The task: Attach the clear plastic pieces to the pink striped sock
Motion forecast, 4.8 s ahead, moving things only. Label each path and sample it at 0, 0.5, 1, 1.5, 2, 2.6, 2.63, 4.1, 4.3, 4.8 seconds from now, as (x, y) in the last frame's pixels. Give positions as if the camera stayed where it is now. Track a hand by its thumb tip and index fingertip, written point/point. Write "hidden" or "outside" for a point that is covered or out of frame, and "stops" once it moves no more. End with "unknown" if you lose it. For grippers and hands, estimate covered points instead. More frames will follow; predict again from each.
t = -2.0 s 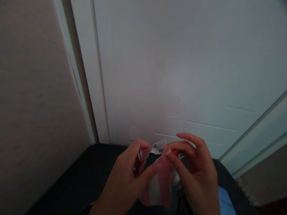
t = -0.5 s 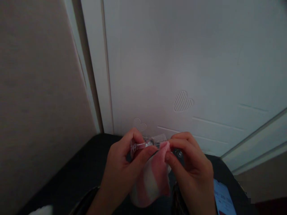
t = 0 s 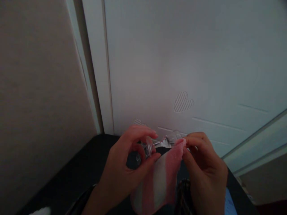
small clear stemmed glass: (165, 143) (159, 142) (166, 142) (164, 143) (164, 139) (165, 141) (165, 142) (164, 146) (157, 139) (150, 138)
pink and white striped cloth: (158, 179) (158, 174) (161, 183) (163, 174) (165, 178) (162, 181) (162, 181) (164, 176) (162, 175) (162, 177)
left hand: (156, 152)/(155, 137) (146, 140)/(150, 132) (154, 148)/(158, 135) (157, 150)/(153, 143) (155, 145)/(154, 131) (153, 145)/(154, 139) (153, 145)/(153, 142) (162, 151)/(163, 153) (157, 146)/(158, 149) (157, 143)/(161, 146)
right hand: (181, 147)/(179, 148) (176, 150)/(175, 150) (180, 146)/(180, 151) (181, 149)/(180, 150) (181, 147)/(179, 149) (180, 148)/(179, 151) stops

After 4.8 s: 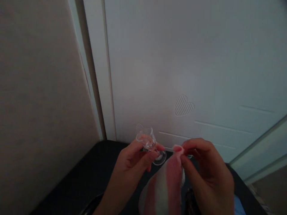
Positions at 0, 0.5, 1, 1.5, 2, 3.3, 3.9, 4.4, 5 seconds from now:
small clear stemmed glass: (151, 144) (153, 152) (152, 149) (153, 153) (152, 155) (151, 148) (152, 149) (159, 148) (163, 154)
pink and white striped cloth: (164, 186) (158, 188) (162, 189) (162, 191) (162, 192) (160, 191) (162, 192) (165, 188) (165, 188)
left hand: (158, 149)/(162, 152) (162, 158)/(158, 152) (162, 153)/(157, 148) (163, 160)/(156, 152) (165, 162)/(158, 154) (163, 158)/(159, 154) (163, 158)/(160, 152) (166, 155)/(169, 148) (166, 160)/(172, 147)
right hand: (182, 155)/(183, 150) (177, 158)/(176, 158) (177, 160)/(175, 162) (175, 161)/(175, 164) (176, 160)/(176, 161) (177, 159)/(177, 161) (176, 159)/(177, 161) (183, 154)/(184, 152) (182, 153)/(182, 153)

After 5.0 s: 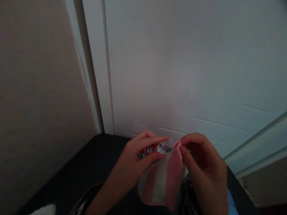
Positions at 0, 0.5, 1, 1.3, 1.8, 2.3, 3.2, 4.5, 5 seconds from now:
small clear stemmed glass: (161, 148) (160, 145) (159, 144) (158, 144) (162, 144) (160, 146) (169, 142) stops
pink and white striped cloth: (163, 179) (164, 184) (160, 181) (167, 182) (166, 182) (166, 178) (170, 178) (169, 176) (169, 176)
left hand: (165, 153)/(171, 141) (164, 149)/(164, 141) (161, 147)/(162, 140) (161, 149)/(160, 141) (161, 151)/(164, 140) (164, 149)/(162, 146) (162, 151)/(159, 140) (161, 155)/(161, 147) (162, 152)/(163, 144)
right hand: (181, 147)/(180, 147) (179, 149)/(174, 151) (171, 156)/(166, 148) (173, 155)/(165, 148) (174, 149)/(171, 149) (174, 154)/(171, 152) (182, 148)/(182, 148) stops

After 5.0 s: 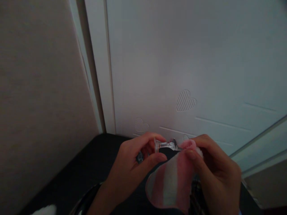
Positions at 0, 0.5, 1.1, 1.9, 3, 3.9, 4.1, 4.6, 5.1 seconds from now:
small clear stemmed glass: (172, 144) (172, 145) (171, 147) (170, 142) (170, 143) (163, 145) (163, 144) (161, 143) (166, 148)
pink and white striped cloth: (173, 178) (172, 180) (172, 181) (172, 182) (173, 177) (170, 186) (172, 183) (176, 171) (177, 176)
left hand: (166, 153)/(166, 145) (166, 154)/(166, 146) (167, 155)/(158, 163) (165, 149)/(164, 136) (166, 150)/(171, 149) (170, 148)/(165, 144) (170, 149)/(164, 145) (167, 149)/(162, 144) (170, 154)/(166, 147)
right hand: (186, 150)/(184, 149) (186, 150)/(184, 150) (187, 151)/(185, 151) (184, 151)/(182, 149) (182, 147)/(180, 150) (180, 150)/(179, 152) (182, 150)/(179, 152) (183, 149)/(183, 145) (182, 149)/(189, 141)

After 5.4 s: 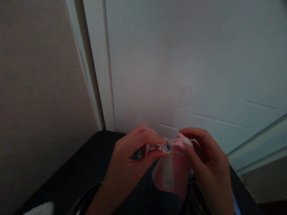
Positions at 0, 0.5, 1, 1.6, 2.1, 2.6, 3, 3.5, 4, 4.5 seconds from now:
small clear stemmed glass: (166, 147) (165, 152) (165, 148) (164, 148) (167, 151) (163, 145) (161, 142) (160, 149) (168, 153) (169, 155)
pink and white striped cloth: (173, 170) (171, 176) (170, 184) (168, 175) (170, 177) (172, 172) (174, 167) (169, 179) (165, 184) (166, 187)
left hand: (167, 153)/(165, 148) (162, 155)/(167, 150) (158, 149)/(164, 146) (160, 151)/(166, 146) (163, 156)/(167, 149) (164, 150)/(163, 144) (158, 143)/(163, 139) (163, 146)/(162, 150) (169, 156)/(171, 153) (168, 155)/(174, 157)
right hand: (180, 144)/(183, 135) (176, 150)/(173, 148) (175, 148)/(175, 163) (186, 144)/(185, 142) (181, 145)/(180, 142) (184, 143)/(182, 141) (189, 145)/(184, 144) (173, 149)/(176, 147) (179, 151)/(178, 151) (176, 154)/(174, 156)

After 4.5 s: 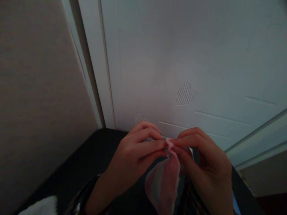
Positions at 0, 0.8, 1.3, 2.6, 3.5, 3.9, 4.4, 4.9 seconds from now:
small clear stemmed glass: (168, 149) (168, 148) (164, 144) (167, 147) (165, 144) (165, 145) (167, 146) (162, 140)
pink and white striped cloth: (164, 179) (163, 183) (158, 180) (162, 178) (162, 177) (161, 177) stops
left hand: (166, 149)/(172, 151) (166, 147)/(170, 145) (162, 142)/(163, 143) (165, 145)/(166, 144) (166, 146)/(168, 144) (166, 148)/(171, 146) (166, 147)/(173, 146) (160, 141)/(167, 146)
right hand: (175, 148)/(172, 149) (175, 148)/(173, 150) (170, 153)/(166, 154) (177, 150)/(174, 151) (177, 151)/(173, 150) (178, 150)/(175, 150) (176, 153)/(175, 150) (177, 156)/(174, 151)

